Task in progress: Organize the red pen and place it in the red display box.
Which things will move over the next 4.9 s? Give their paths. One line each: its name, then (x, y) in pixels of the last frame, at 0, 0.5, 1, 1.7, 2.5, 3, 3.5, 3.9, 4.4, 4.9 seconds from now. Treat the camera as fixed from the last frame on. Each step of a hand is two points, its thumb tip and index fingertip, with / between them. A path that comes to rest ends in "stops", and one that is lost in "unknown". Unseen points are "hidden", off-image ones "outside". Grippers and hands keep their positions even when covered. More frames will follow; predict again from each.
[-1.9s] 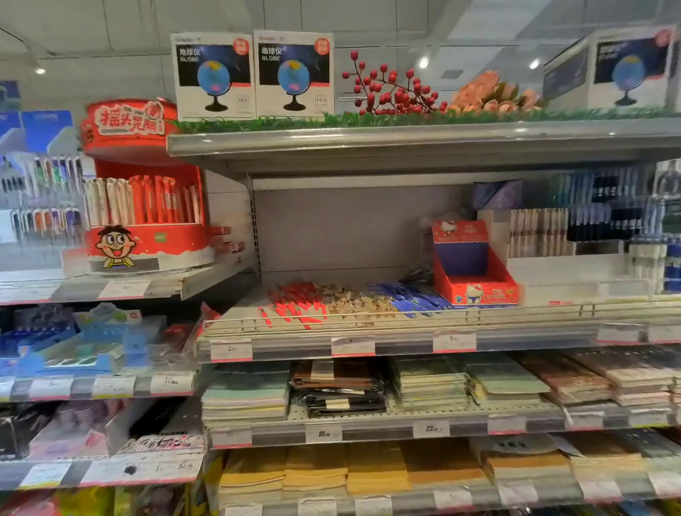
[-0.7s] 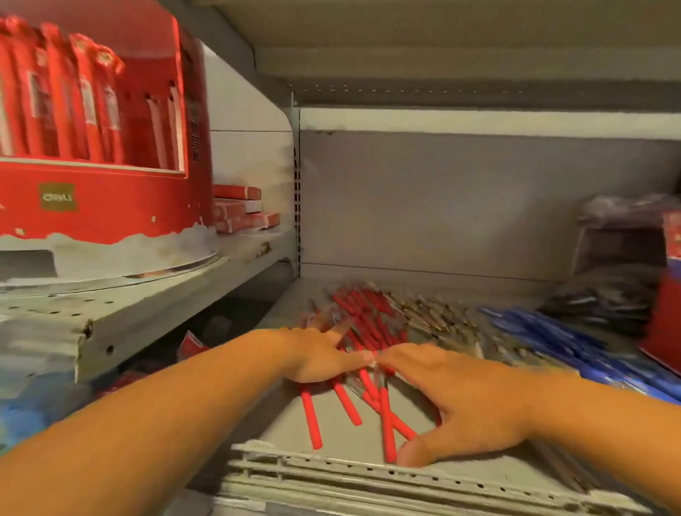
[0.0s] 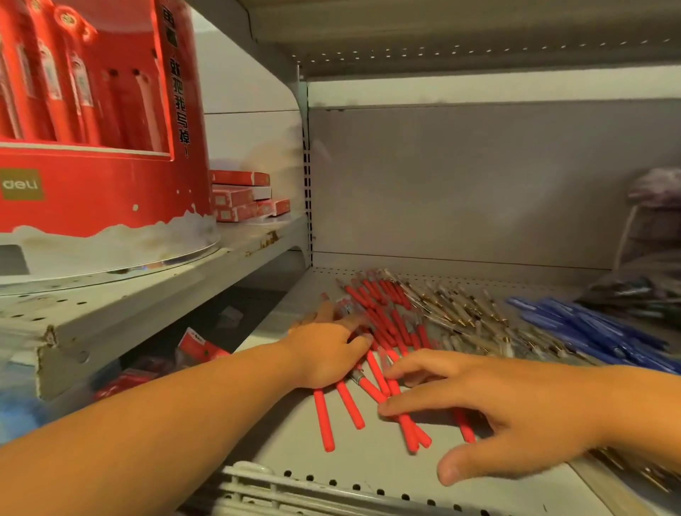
bunch of red pens: (381, 360) (346, 386) (353, 354) (362, 352) (371, 358) (371, 364) (365, 312) (371, 313) (368, 305) (362, 357)
left hand: (369, 333)/(370, 320) (356, 323)/(363, 319) (367, 311)/(365, 301) (352, 330)/(331, 312) (397, 326)/(389, 298) (393, 336)/(391, 318) (443, 413)/(455, 351) (444, 386)/(444, 354) (442, 381)/(445, 338) (359, 289)/(353, 292)
right hand: (437, 471)/(372, 405) (363, 389)/(328, 367) (341, 444)/(345, 388) (381, 380)/(356, 320) unknown

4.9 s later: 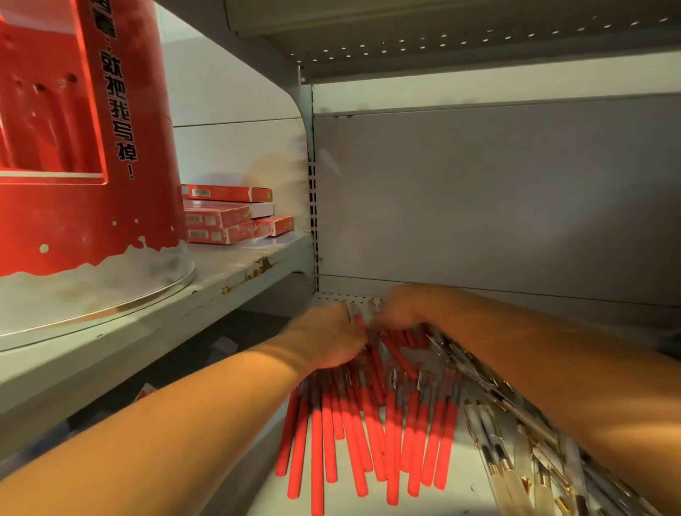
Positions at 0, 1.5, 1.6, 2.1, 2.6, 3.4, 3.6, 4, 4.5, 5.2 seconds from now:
bunch of red pens: (367, 415) (370, 413) (369, 414) (370, 415) (371, 421) (376, 435) (370, 435) (366, 439) (376, 433) (364, 440)
left hand: (364, 329)/(358, 332) (351, 312)/(352, 317) (353, 321)/(351, 325) (352, 339)/(350, 341) (357, 381)/(348, 378) (379, 357)/(390, 352) (386, 369)/(386, 367) (391, 358)/(393, 340) (409, 354)/(412, 335) (430, 392)/(428, 384)
right hand: (364, 327)/(386, 333) (375, 331)/(393, 324) (374, 329)/(390, 318) (383, 335)/(393, 319) (378, 315)/(390, 306) (371, 394)/(384, 391) (401, 485)/(383, 396) outside/(363, 424) (449, 401)/(431, 381) (451, 439)/(435, 412)

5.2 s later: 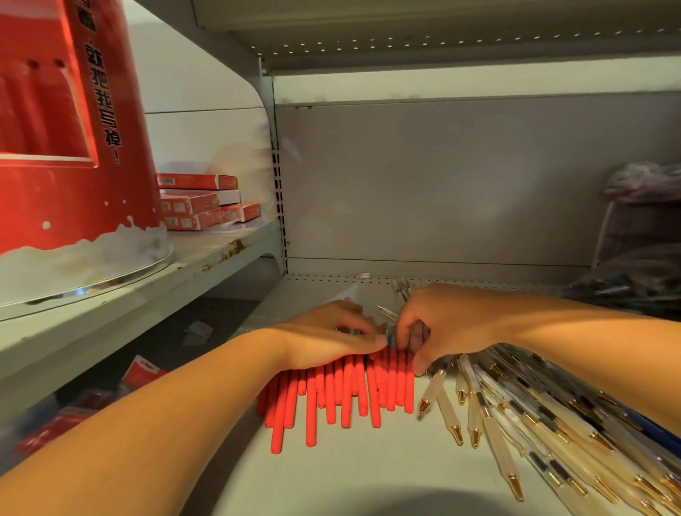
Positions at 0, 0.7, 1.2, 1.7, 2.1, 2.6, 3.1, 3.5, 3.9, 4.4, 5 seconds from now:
bunch of red pens: (338, 383) (370, 362) (378, 380) (376, 373) (393, 378) (385, 381) (356, 376) (361, 369) (317, 339) (388, 374) (350, 373)
left hand: (389, 337)/(389, 335) (404, 375)/(394, 327) (411, 412)/(412, 343) (407, 399)/(406, 342) (429, 403)/(428, 344) (412, 417)/(414, 348) (350, 408)/(358, 348) (354, 393)/(365, 340) (438, 409)/(442, 365) (401, 342)/(382, 331) (349, 333)/(314, 308)
right hand: (408, 372)/(395, 355) (361, 290)/(345, 294) (344, 299)/(342, 317) (336, 298)/(331, 310) (381, 286)/(370, 298) (390, 307)/(379, 315) (298, 302)/(299, 332) (341, 270)/(336, 294) (348, 281)/(348, 310) (389, 318)/(376, 317) (360, 343)/(368, 356)

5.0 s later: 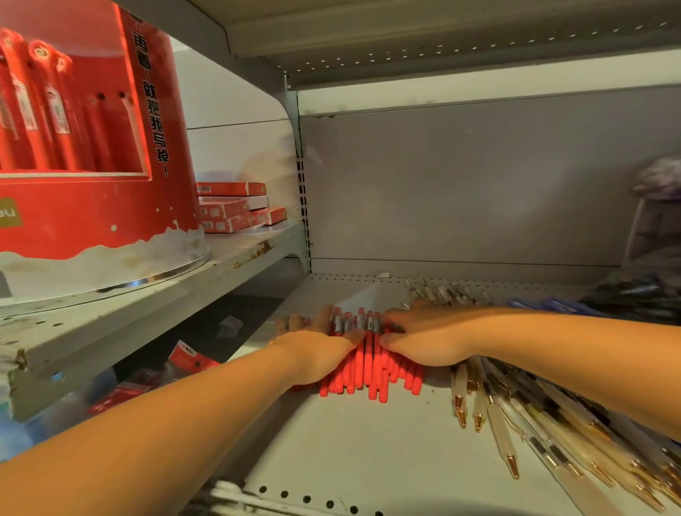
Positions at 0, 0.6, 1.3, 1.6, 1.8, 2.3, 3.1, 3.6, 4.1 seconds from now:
bunch of red pens: (364, 362) (326, 366) (338, 357) (311, 330) stops
bunch of clear gold-tipped pens: (477, 392) (477, 392) (477, 392) (477, 392) (491, 398) (488, 395) (461, 409) (440, 394) (437, 381)
left hand: (365, 326)/(333, 304) (340, 319)/(329, 297) (335, 311)/(321, 293) (410, 319)/(393, 317) (500, 346)/(454, 340) (473, 377)/(465, 383) (453, 392)/(433, 384) (434, 364)/(425, 383) (420, 312)/(413, 331)
right hand: (374, 335)/(383, 347) (333, 342)/(351, 313) (382, 301)/(386, 317) (447, 300)/(456, 311) (490, 317)/(489, 324) (508, 360)/(502, 334) (509, 381)/(514, 354) (525, 367)/(545, 378) (461, 330)/(462, 332)

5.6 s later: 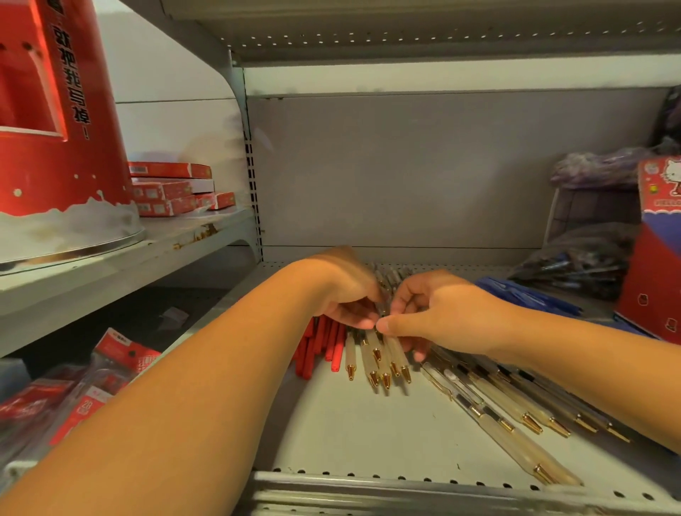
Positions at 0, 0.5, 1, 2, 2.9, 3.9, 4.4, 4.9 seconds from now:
bunch of clear gold-tipped pens: (378, 351) (373, 355) (375, 360) (381, 363) (397, 369) (385, 343) (372, 360) (376, 360)
handful of clear gold-tipped pens: (389, 277) (389, 277) (389, 277) (389, 277) (389, 277) (389, 277) (400, 285) (402, 279)
left hand: (374, 300)/(378, 304) (361, 304)/(352, 304) (355, 291)/(342, 300) (380, 302)/(360, 300) (431, 394)/(435, 333) (420, 351)/(412, 312) (407, 317)/(379, 299) (402, 317)/(379, 296)
right hand: (374, 325)/(388, 320) (399, 311)/(402, 311) (380, 325)/(385, 322) (368, 217)/(376, 200) (382, 288)/(359, 294) (399, 266)/(394, 276) (357, 284)/(382, 266) (383, 282)/(387, 283)

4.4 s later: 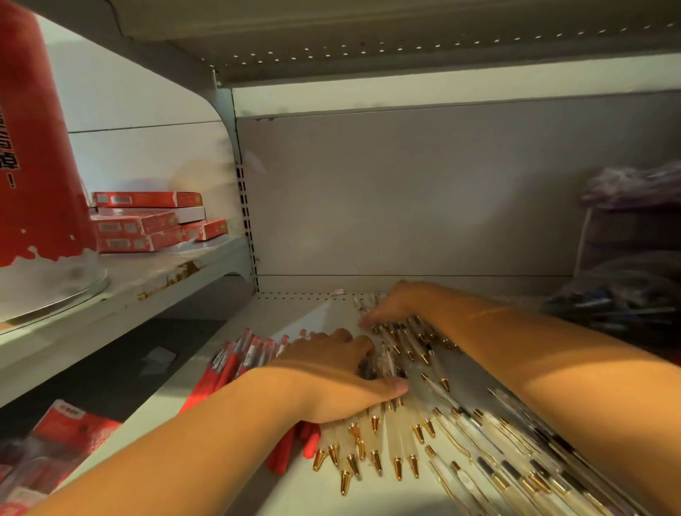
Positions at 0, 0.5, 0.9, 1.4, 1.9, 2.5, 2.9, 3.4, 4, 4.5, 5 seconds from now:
bunch of clear gold-tipped pens: (372, 426) (374, 426) (370, 424) (428, 455) (388, 369) (380, 360) (381, 363) (390, 364) (384, 358) (402, 418) (385, 409)
handful of clear gold-tipped pens: (404, 335) (395, 328) (413, 310) (484, 410) hidden hidden hidden hidden hidden hidden hidden
clear gold-tipped pen: hidden hidden hidden hidden hidden (379, 381) (379, 381) (379, 381) (379, 381) (379, 381) (342, 349)
left hand: (411, 383)/(380, 349) (405, 385)/(380, 345) (411, 379)/(380, 333) outside/(486, 400) outside/(467, 458) outside/(464, 423) outside/(491, 415) (480, 480)/(485, 410) (479, 459)/(473, 410) (386, 351)/(376, 356) (343, 379)/(326, 370)
right hand: (357, 325)/(387, 300) (387, 322)/(392, 321) (399, 293)/(401, 290) (400, 325)/(403, 313) (370, 319)/(379, 326) (420, 355)/(405, 339) (415, 359)/(397, 337) (427, 354)/(420, 352) (404, 331)/(385, 336) (377, 312)/(359, 311) (362, 324)/(352, 320)

